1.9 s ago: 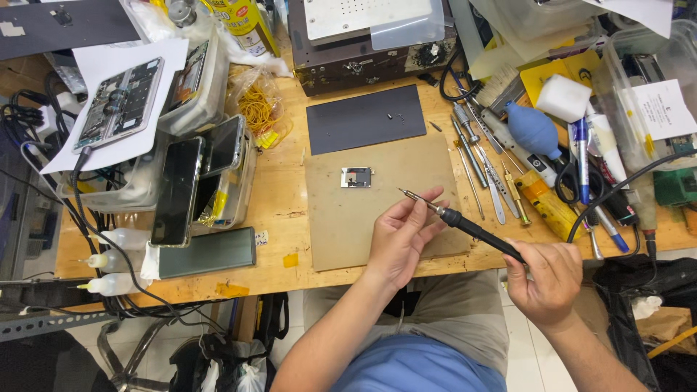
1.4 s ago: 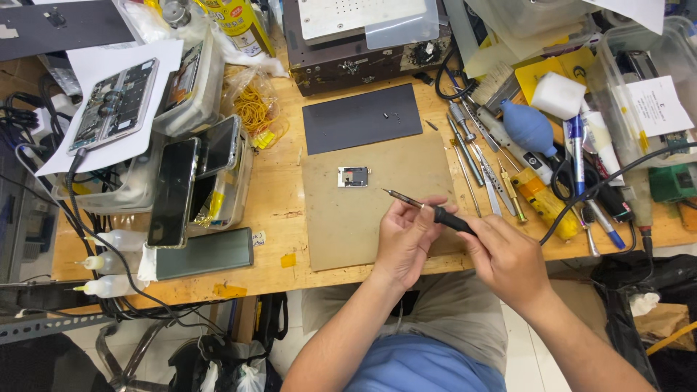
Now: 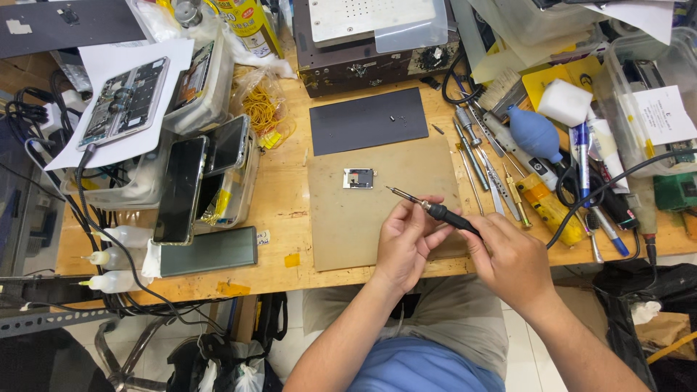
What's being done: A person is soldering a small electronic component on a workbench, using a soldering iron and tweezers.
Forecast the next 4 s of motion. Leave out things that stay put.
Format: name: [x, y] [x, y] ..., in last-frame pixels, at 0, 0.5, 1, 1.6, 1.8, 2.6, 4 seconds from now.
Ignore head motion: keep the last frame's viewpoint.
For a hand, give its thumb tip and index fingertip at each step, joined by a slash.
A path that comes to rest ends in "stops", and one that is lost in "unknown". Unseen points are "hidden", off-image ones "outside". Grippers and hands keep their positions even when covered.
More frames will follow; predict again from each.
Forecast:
black soldering iron: [451, 218] [452, 219] [466, 222] [466, 218] [465, 220] [472, 206] [472, 206]
metal soldering iron sleeve: [406, 196] [406, 197] [424, 199] [426, 197] [398, 184] [418, 218] [350, 181]
small metal retaining nut: [424, 204] [423, 203] [441, 208] [438, 203] [412, 190] [394, 202] [394, 202]
bluish tarnished soldering tip: [389, 187] [390, 188] [404, 190] [405, 185] [381, 176] [427, 216] [413, 209]
left hand: [419, 208]/[427, 202] [419, 208]/[422, 208] [357, 188]/[364, 180] [423, 203]/[424, 191] [400, 189]/[400, 187] [424, 227]/[421, 222] [347, 185]/[341, 175]
right hand: [464, 236]/[464, 224] [465, 237]/[466, 225] [479, 240]/[480, 229] [478, 237]/[478, 227] [478, 238]/[480, 228] [430, 225]/[433, 214] [413, 222]/[422, 213]

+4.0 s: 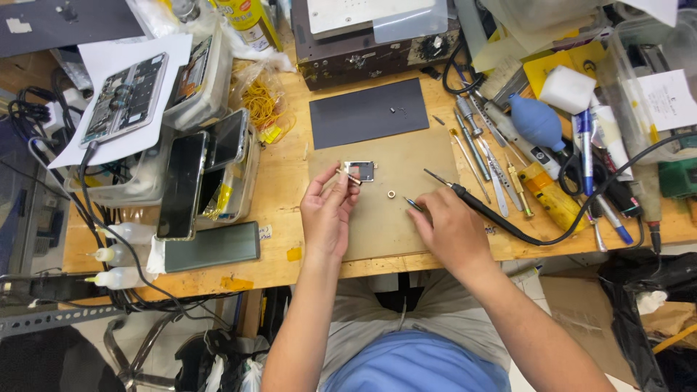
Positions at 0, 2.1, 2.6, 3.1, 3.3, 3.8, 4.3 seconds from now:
metal soldering iron sleeve: [350, 176] hidden [350, 219] [380, 220] [373, 212] [374, 212] hidden
small brass block: hidden hidden outside [475, 119] [397, 202] [380, 201] [380, 201]
silver soldering tip: hidden hidden hidden hidden [406, 202] [392, 203] [392, 203]
right hand: [414, 217]/[423, 207] outside outside [531, 144]/[526, 138] [412, 206]/[408, 203] [416, 209]/[420, 197] [475, 209]/[485, 197]

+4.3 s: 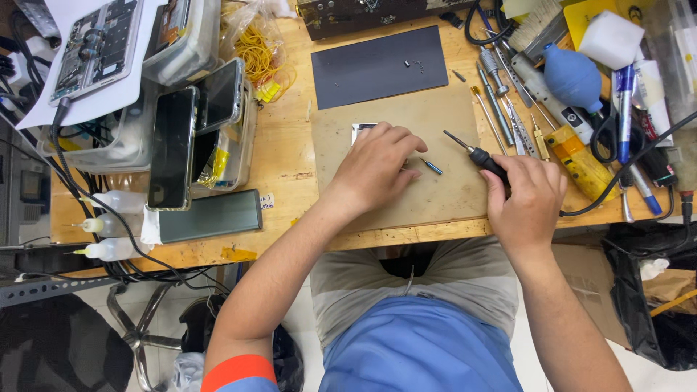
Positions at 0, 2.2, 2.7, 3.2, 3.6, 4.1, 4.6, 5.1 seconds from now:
left hand: [413, 177]/[422, 156] [374, 174]/[385, 159] [381, 177]/[387, 157] [376, 180]/[383, 165] [379, 179]/[381, 159] stops

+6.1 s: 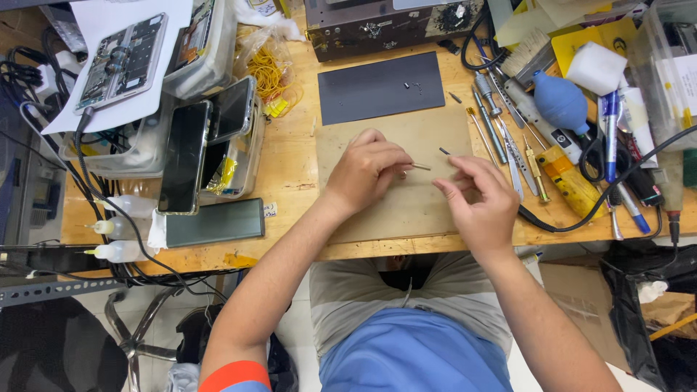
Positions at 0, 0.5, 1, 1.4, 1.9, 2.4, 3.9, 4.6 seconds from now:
black soldering iron: [488, 183] [482, 185] [481, 185] [479, 185] [470, 187] [468, 187] [476, 191] [476, 191]
metal soldering iron sleeve: [373, 196] [373, 196] [373, 196] [373, 196] [373, 196] [373, 196] [385, 180] [399, 182]
small metal retaining nut: [403, 174] [403, 174] [403, 174] [403, 174] [403, 174] [403, 173] [401, 180] [412, 185]
silver soldering tip: [420, 167] [428, 144] [428, 147] [431, 152] [429, 163] stops
left hand: [411, 168]/[412, 169] [416, 142]/[417, 142] [419, 145]/[418, 144] [421, 150]/[422, 146] [417, 162]/[419, 154] [401, 186]/[401, 169] [395, 190]/[385, 153] [406, 191]/[406, 156]
right hand: [439, 180]/[453, 162] [463, 184]/[476, 171] [462, 185]/[475, 172] [461, 186]/[474, 174] [454, 191]/[464, 177] [447, 195]/[461, 175] [396, 192]/[398, 170] [414, 193]/[415, 182]

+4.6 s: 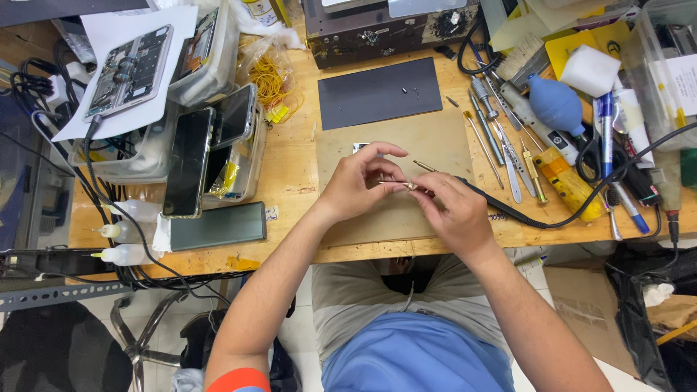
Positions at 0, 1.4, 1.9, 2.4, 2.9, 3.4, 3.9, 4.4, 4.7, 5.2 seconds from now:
metal soldering iron sleeve: [396, 183] [402, 158] [419, 168] [431, 174] hidden hidden hidden hidden hidden hidden
small metal retaining nut: [411, 186] [413, 166] [429, 175] [439, 179] stops
left hand: [405, 193]/[404, 158] [409, 171]/[416, 141] [424, 180]/[433, 149] [436, 185]/[453, 156] [436, 184]/[462, 161] [432, 177]/[457, 164] [433, 185]/[461, 158] [433, 192]/[462, 159] [432, 188]/[458, 161] [427, 182]/[454, 169]
right hand: [412, 194]/[413, 184] [458, 198]/[469, 188] [454, 199]/[465, 188] stops

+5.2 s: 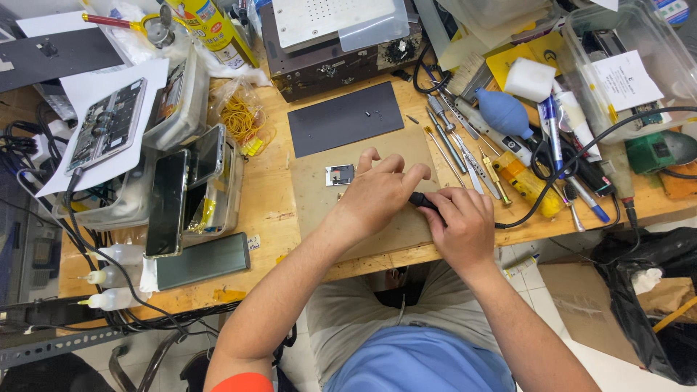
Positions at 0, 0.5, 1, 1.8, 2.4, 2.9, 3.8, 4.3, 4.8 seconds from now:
black soldering iron: [429, 204] [429, 200] [428, 202] [426, 204] [428, 203] [429, 201] [450, 208] stops
metal soldering iron sleeve: hidden hidden hidden hidden [397, 193] [402, 195] [410, 200] [417, 203] hidden
small metal retaining nut: [409, 194] [409, 194] [409, 194] [407, 194] [405, 195] [407, 195] [421, 201] [432, 206] hidden
light blue flip phone: hidden hidden hidden hidden hidden hidden outside [672, 318] [505, 175]
left hand: [397, 197]/[419, 182] [395, 195]/[415, 184] [407, 202]/[404, 195] [402, 204]/[401, 198] [396, 198]/[396, 190] [408, 200]/[402, 200] [438, 294]/[417, 182] [650, 303]/[637, 257] [473, 165]/[466, 138]
right hand: [422, 210]/[428, 200] [422, 209]/[429, 199] [422, 209]/[431, 200] [420, 212]/[427, 202] [422, 210]/[431, 200] [425, 210]/[431, 198] [542, 327]/[554, 220] [680, 317]/[612, 288] [594, 236]/[572, 208]

